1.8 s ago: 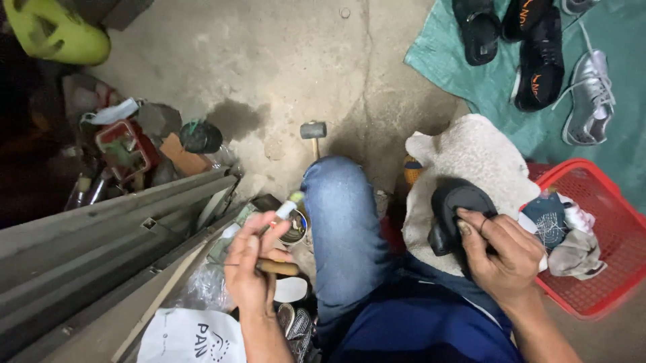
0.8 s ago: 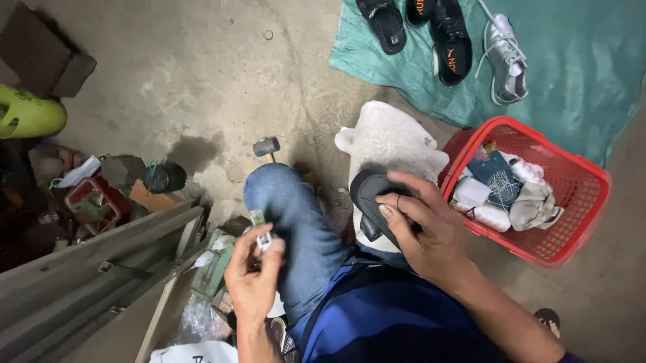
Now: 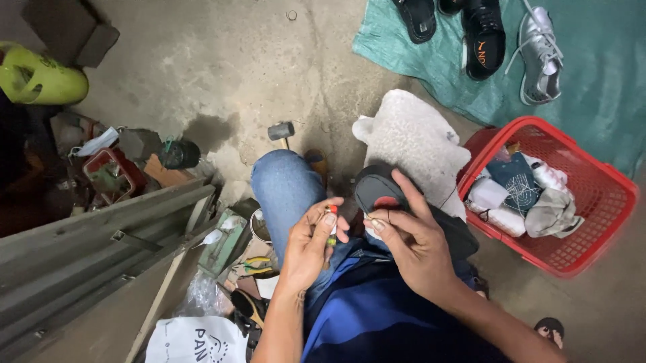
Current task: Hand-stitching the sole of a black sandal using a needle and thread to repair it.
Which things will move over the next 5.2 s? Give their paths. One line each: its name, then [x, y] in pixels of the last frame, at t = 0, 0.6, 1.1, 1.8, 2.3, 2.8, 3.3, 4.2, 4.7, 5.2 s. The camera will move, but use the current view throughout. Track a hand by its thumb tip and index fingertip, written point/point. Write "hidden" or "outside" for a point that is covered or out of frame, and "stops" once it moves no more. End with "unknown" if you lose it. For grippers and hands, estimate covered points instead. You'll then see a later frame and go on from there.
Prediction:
black sandal: [414, 214] [412, 217] [408, 225] [406, 227] [407, 227] [410, 221] [414, 220] [461, 206] [428, 215] [459, 223]
green and white lighter: [331, 224] [339, 219] [333, 228] [335, 231] [338, 229] [337, 222] [353, 224] [214, 260] [231, 240] [226, 245]
wooden-handled stitching awl: [327, 258] hidden hidden hidden [335, 270] [341, 260] [347, 267] [246, 281] [260, 264] [252, 262]
black thread: [388, 216] [383, 227] [373, 242] [368, 245] [371, 245] [396, 228] [411, 222] hidden hidden hidden
left hand: [330, 213]/[342, 204] [346, 215]/[349, 222] [337, 209]/[351, 227] [338, 215]/[347, 235] [340, 213]/[352, 226] [334, 196]/[357, 215] [371, 228]/[371, 209] [225, 251]/[228, 260] [231, 245]/[232, 251] [225, 256]/[226, 246]
right hand: [381, 224]/[369, 215] [373, 234]/[366, 224] [366, 249]/[359, 237] [362, 252]/[353, 241] [365, 252]/[356, 241] [385, 234]/[374, 228] [398, 231]/[391, 223] [503, 190]/[476, 167] [488, 158]/[457, 120] outside/[610, 197]

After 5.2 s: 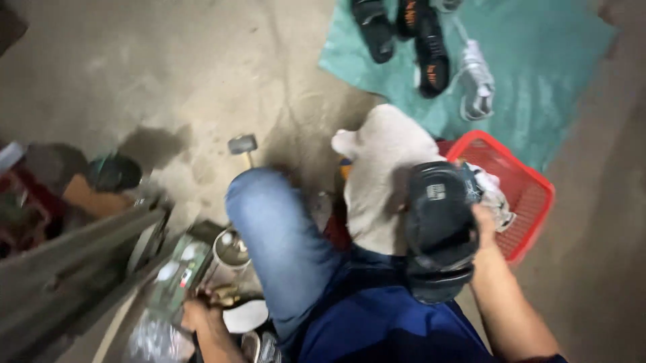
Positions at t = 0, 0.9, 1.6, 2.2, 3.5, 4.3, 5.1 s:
black sandal: [440, 230] [396, 250] [405, 262] [395, 246] [411, 269] [430, 284] [417, 279]
wooden-handled stitching awl: [220, 292] [274, 270] [343, 257] [335, 260] [374, 273] [383, 271] [378, 262]
left hand: [187, 290]/[187, 278] [287, 265]/[260, 242] [348, 270]/[341, 241] [342, 276]/[335, 246] [368, 301]/[367, 271] [375, 301]/[375, 271] [372, 290]/[374, 264]
right hand: [594, 226]/[560, 198] [407, 204]/[383, 204] [415, 218]/[380, 210] [391, 287]/[403, 203] [412, 215]/[390, 220] [437, 241]/[389, 233] [412, 222]/[382, 228]

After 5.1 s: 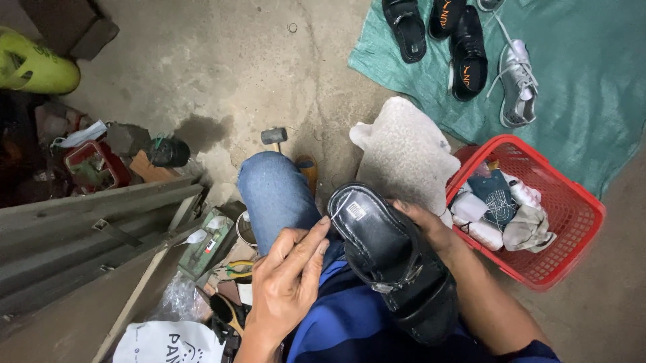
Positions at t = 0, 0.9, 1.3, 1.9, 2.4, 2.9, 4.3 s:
black sandal: [394, 260] [392, 260] [392, 258] [391, 257] [383, 238] [355, 227] [309, 212]
wooden-handled stitching awl: [330, 220] [332, 222] [335, 221] [334, 220] [327, 224] [299, 233] [262, 224]
black thread: hidden hidden hidden hidden hidden [371, 205] [314, 187]
left hand: [322, 244]/[324, 220] [322, 247]/[325, 223] [325, 250]/[328, 224] [323, 248]/[327, 222] [312, 249]/[320, 225] [290, 251]/[297, 232] [274, 222]/[278, 205]
right hand: [394, 203]/[368, 208] [397, 205]/[371, 212] [399, 205]/[367, 213] [396, 207]/[362, 206] [389, 225]/[359, 201] [342, 256]/[354, 188] [297, 238]/[311, 178]

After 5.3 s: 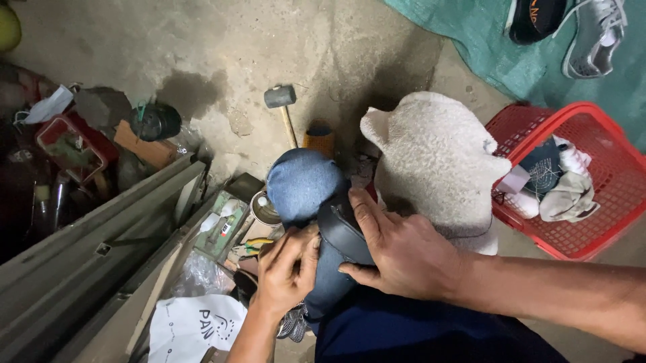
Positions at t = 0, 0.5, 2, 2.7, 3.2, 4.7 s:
black sandal: [347, 228] [341, 232] [382, 236] [382, 236] [382, 236] [375, 240]
wooden-handled stitching awl: [301, 254] [300, 248] [343, 258] [343, 258] hidden [340, 230]
black thread: [358, 206] [354, 214] [297, 244] [506, 281] hidden [412, 208]
left hand: [314, 241]/[317, 229] [306, 242]/[310, 231] [251, 287]/[259, 279] [411, 261]/[416, 241] [360, 209]/[340, 205] [346, 234]/[348, 224]
right hand: [342, 268]/[353, 196] [331, 277]/[347, 201] outside [525, 240]/[511, 229] unknown

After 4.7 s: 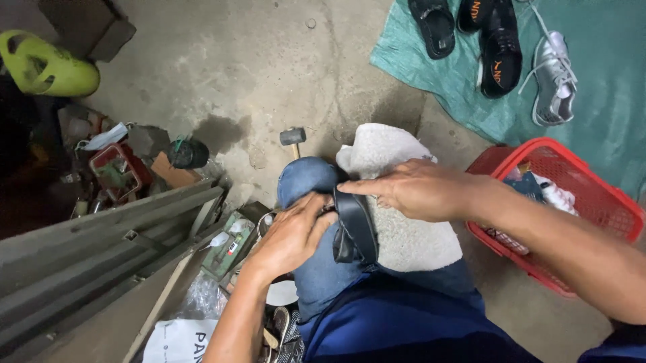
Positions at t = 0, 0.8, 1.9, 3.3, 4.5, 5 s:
wooden-handled stitching awl: [323, 209] [320, 210] [251, 253] [259, 268] [194, 316] [244, 255]
black thread: [380, 192] [370, 199] [380, 194] [419, 179] [306, 233] [400, 175]
left hand: [328, 214]/[332, 209] [337, 217]/[317, 220] [271, 245]/[258, 249] [278, 257]/[267, 240] [154, 314]/[157, 327] [258, 246]/[248, 234]
right hand: [388, 195]/[346, 187] [378, 201]/[338, 201] [406, 221]/[367, 174] [350, 239]/[372, 163] [341, 236]/[371, 178] [510, 151]/[509, 156]

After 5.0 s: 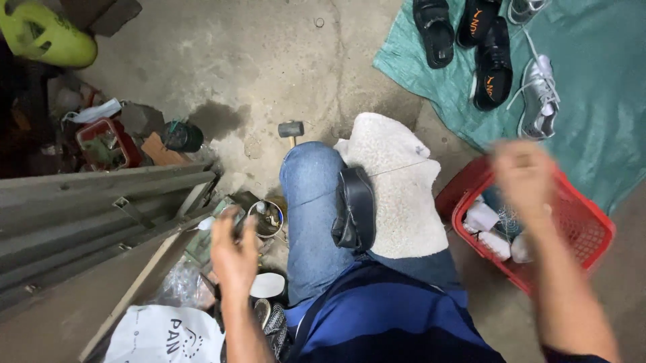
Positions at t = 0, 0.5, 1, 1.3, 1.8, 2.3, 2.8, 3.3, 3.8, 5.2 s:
black sandal: [354, 210] [354, 210] [354, 210] [354, 210] [354, 210] [349, 204] [359, 211] [388, 232] [393, 245] [370, 217]
wooden-handled stitching awl: [238, 228] [222, 257] [202, 291] [228, 279] [240, 289] [252, 285] [253, 275] [266, 230] [364, 218] [337, 200]
black thread: [394, 169] [400, 184] [318, 194] [321, 193] [378, 173] [408, 167] [437, 172] stops
left hand: [253, 220]/[243, 209] [275, 222]/[280, 220] [180, 255]/[192, 252] [199, 245]/[214, 242] [245, 257]/[254, 255] [241, 261]/[253, 287] [214, 246]/[228, 247] [268, 245]/[260, 220] [347, 244]/[361, 220] [320, 228]/[333, 202]
right hand: [499, 149]/[498, 154] [606, 217]/[610, 220] [399, 186]/[383, 165] [417, 181]/[397, 177] [460, 173]/[465, 157] [335, 220]/[363, 178] [359, 222]/[372, 177] [403, 211]/[368, 181] [402, 206]/[372, 196] [360, 207]/[360, 183]

